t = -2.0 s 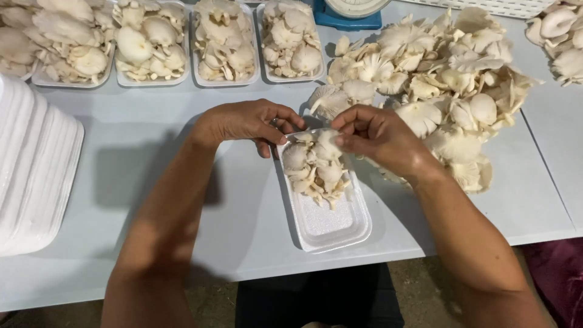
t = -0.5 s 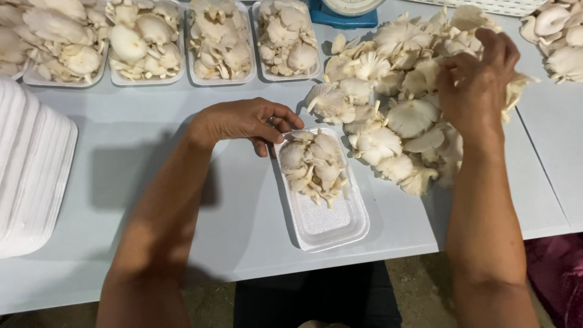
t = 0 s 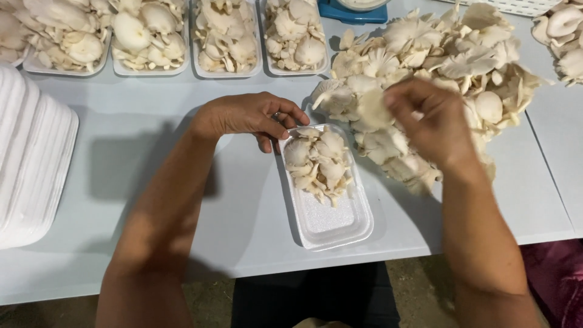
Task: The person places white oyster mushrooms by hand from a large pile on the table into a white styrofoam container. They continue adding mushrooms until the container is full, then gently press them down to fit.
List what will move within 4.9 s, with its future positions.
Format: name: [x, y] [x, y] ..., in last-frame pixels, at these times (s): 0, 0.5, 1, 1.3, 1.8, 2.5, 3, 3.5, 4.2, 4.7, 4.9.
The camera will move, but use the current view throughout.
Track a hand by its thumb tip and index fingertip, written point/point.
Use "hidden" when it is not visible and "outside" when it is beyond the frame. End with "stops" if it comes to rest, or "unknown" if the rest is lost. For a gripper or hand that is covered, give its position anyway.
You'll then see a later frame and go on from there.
cream fan-shaped oyster mushroom: [374, 108] [326, 151] [323, 160] [337, 170] [314, 179] [315, 185] stops
small round-capped oyster mushroom: hidden [442, 88] [442, 88] [442, 88] [442, 88] [442, 88] [437, 81] [419, 90] [315, 155] stops
left hand: [286, 138]/[304, 126] [285, 138]/[303, 126] [285, 138]/[304, 125] [284, 138]/[303, 125] [285, 139]/[303, 127] [285, 138]/[302, 126] [285, 137]/[306, 128] [287, 137]/[307, 128] [298, 130]/[309, 127] stops
right hand: [383, 104]/[380, 98] [329, 152]/[318, 146] [337, 164]/[307, 148] [347, 162]/[334, 160] [312, 169]/[302, 161] [363, 120]/[362, 103] [435, 76]/[430, 83] [432, 71]/[428, 70] [320, 151]/[307, 140] [327, 143]/[313, 136] [417, 77]/[399, 74]

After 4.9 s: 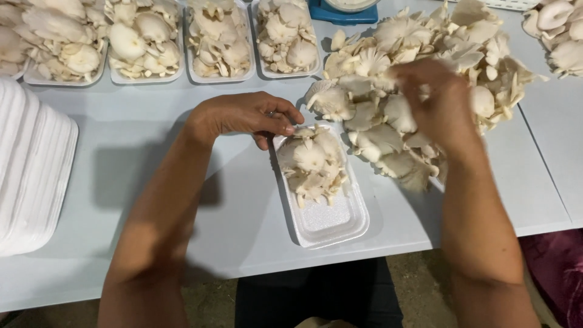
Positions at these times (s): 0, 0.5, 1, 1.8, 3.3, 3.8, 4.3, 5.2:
large ribbed oyster mushroom: [401, 112] [401, 112] [407, 115] [351, 93] stops
frilly white oyster mushroom: hidden hidden hidden hidden [412, 103] [408, 94] [389, 92] [308, 154]
left hand: [294, 131]/[302, 127] [280, 134]/[300, 126] [280, 138]/[297, 125] stops
right hand: [407, 75]/[389, 72] [425, 73]/[409, 68] [411, 98]/[405, 92] [405, 94]/[401, 83] [397, 110]/[407, 99] [413, 92]/[414, 93] [418, 95]/[411, 85] [341, 161]/[329, 150]

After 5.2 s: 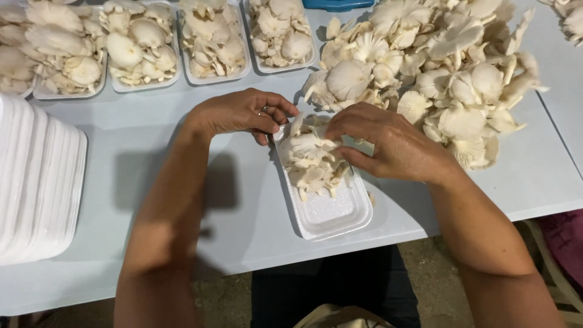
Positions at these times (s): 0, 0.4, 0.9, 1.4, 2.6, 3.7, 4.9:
frilly white oyster mushroom: [310, 145] [304, 150] [303, 159] stops
small oyster mushroom piece: hidden hidden hidden [497, 124] [458, 146] hidden hidden
left hand: [278, 132]/[295, 117] [298, 114]/[308, 102] [332, 149]/[333, 129] [313, 138]/[322, 111] [313, 137]/[323, 110] [272, 107]/[295, 96] [289, 119]/[303, 107]
right hand: [338, 149]/[325, 139] [336, 153]/[333, 143] [523, 97]/[515, 94] [521, 144]/[506, 123] [443, 139]/[442, 124] [382, 122]/[371, 127] [392, 67]/[390, 67]

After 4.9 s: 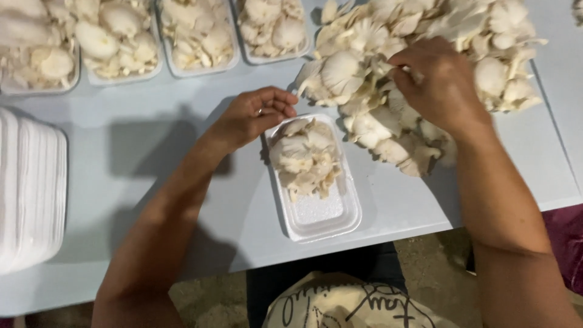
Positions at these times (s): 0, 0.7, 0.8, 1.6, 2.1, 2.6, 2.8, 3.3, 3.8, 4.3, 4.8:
small beige oyster mushroom: [394, 69] [322, 188] [326, 200] [326, 200] [326, 200] [326, 200] [326, 200] [326, 200] hidden hidden hidden
trumpet-shaped oyster mushroom: hidden [379, 64] [379, 64] [352, 165] [309, 203] stops
small stubby oyster mushroom: hidden hidden hidden hidden hidden hidden [381, 69] [410, 97] [328, 203] stops
right hand: [392, 64]/[391, 63] [330, 207]/[332, 209] [348, 194]/[345, 200] [384, 176]/[375, 184] [310, 222]/[318, 219] [395, 62]/[387, 66] [383, 78]/[375, 53] [390, 85]/[373, 89] [336, 177]/[326, 174] [402, 71]/[404, 55] [400, 66]/[406, 63]

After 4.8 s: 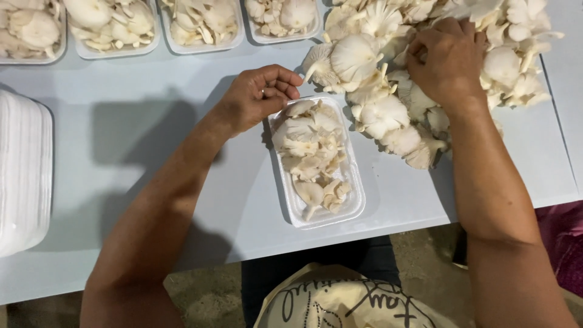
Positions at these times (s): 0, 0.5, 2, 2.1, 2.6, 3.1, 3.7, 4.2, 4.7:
small cream oyster mushroom cap: [419, 55] [340, 179] [327, 186] [327, 186] [327, 186] hidden hidden hidden hidden
small pale oyster mushroom: hidden hidden [404, 57] [403, 58] [345, 189] [331, 187] [344, 192] stops
broad flat oyster mushroom: [474, 11] [474, 11] [474, 11] [474, 11] [474, 11] [474, 11] [474, 11] [480, 2] [385, 73]
right hand: [412, 55]/[418, 52] [345, 178]/[345, 180] [411, 54]/[416, 54] [412, 55]/[417, 53] [355, 189]/[342, 185] [332, 192]/[324, 194] [529, 15]/[511, 8] [502, 10]/outside [488, 14]/outside

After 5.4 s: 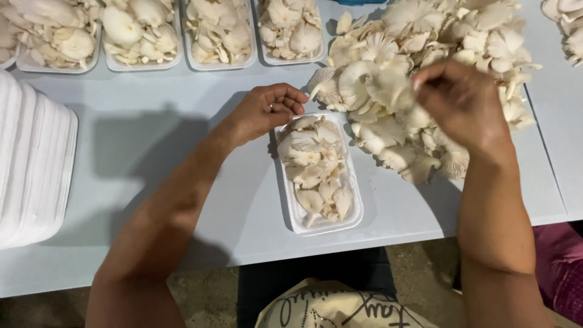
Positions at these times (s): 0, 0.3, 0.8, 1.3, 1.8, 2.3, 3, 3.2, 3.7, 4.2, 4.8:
long-stemmed oyster mushroom: [394, 88] [343, 180] [360, 173] [350, 176] [356, 166] [356, 167] [359, 151] [344, 178] [342, 183] [329, 185] [337, 192]
right hand: [417, 90]/[412, 87] [368, 188]/[359, 182] [381, 178]/[373, 172] [368, 190]/[366, 190] [369, 165]/[363, 157] [372, 172]/[373, 164] [381, 160]/[368, 168] [356, 190]/[353, 184] [355, 202]/[339, 189] [350, 188]/[329, 188] [355, 194]/[346, 188]

